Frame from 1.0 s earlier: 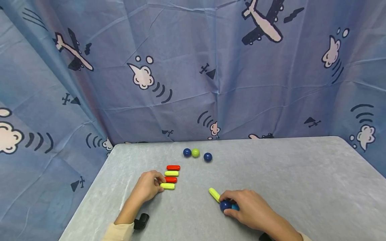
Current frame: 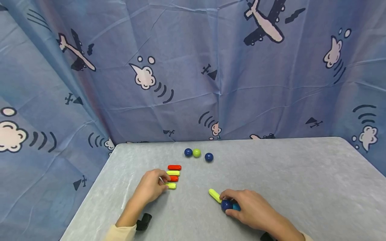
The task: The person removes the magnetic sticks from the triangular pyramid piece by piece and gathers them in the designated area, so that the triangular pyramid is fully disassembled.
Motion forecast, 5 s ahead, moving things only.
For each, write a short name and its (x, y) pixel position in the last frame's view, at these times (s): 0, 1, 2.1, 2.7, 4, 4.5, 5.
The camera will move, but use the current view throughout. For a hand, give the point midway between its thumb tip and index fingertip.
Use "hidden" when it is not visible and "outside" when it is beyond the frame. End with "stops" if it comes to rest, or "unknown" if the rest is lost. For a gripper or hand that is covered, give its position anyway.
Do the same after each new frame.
yellow magnetic stick: (215, 195) (212, 202) (211, 202) (211, 202) (214, 199) (213, 201) (212, 204)
light blue magnetic stick: (236, 207) (235, 203) (235, 202) (234, 202) (238, 199) (237, 201) (235, 205)
left hand: (176, 185) (218, 203) (219, 204) (218, 204) (221, 201) (219, 202) (218, 206)

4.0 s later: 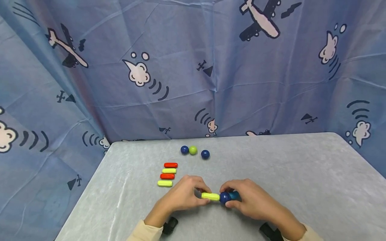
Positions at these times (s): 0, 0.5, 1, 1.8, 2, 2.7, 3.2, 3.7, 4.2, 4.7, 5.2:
yellow magnetic stick: (210, 196) (209, 198) (208, 201) (199, 195) (198, 193) (189, 188) (170, 188) (162, 187) stops
light blue magnetic stick: (235, 195) (233, 198) (231, 202) (226, 182) (227, 183) (217, 189) stops
left hand: (217, 198) (216, 199) (215, 203) (206, 195) (204, 194) (196, 190) (179, 189) (169, 187) stops

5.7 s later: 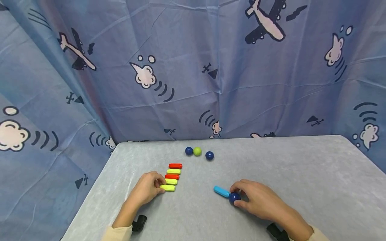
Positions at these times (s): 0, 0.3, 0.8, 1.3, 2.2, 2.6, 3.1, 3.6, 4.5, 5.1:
light blue magnetic stick: (222, 192) (222, 192) (220, 195) (219, 197) (216, 200) (215, 200) (215, 201) (216, 199) (215, 200) (208, 193)
left hand: (171, 189) (171, 189) (175, 185) (214, 193) (221, 201) (220, 201) (221, 202) (222, 200) (221, 200) (214, 194)
right hand: (238, 199) (238, 199) (238, 200) (237, 199) (233, 202) (232, 203) (232, 203) (232, 203) (231, 203) (235, 203)

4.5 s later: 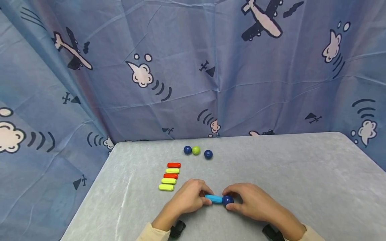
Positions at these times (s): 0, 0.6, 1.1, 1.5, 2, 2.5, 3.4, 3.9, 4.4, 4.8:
light blue magnetic stick: (214, 199) (206, 192) (208, 193) (202, 193) (181, 190) (166, 192) (164, 195) stops
dark blue magnetic ball: (228, 201) (232, 199) (232, 200) (232, 200) (232, 200) (231, 200) (231, 199) (230, 192) (228, 171) (225, 160)
left hand: (219, 199) (212, 193) (214, 194) (207, 194) (187, 191) (172, 192) (168, 196) stops
right hand: (230, 202) (234, 202) (234, 202) (234, 203) (234, 202) (234, 202) (233, 202) (232, 192) (233, 171) (229, 160)

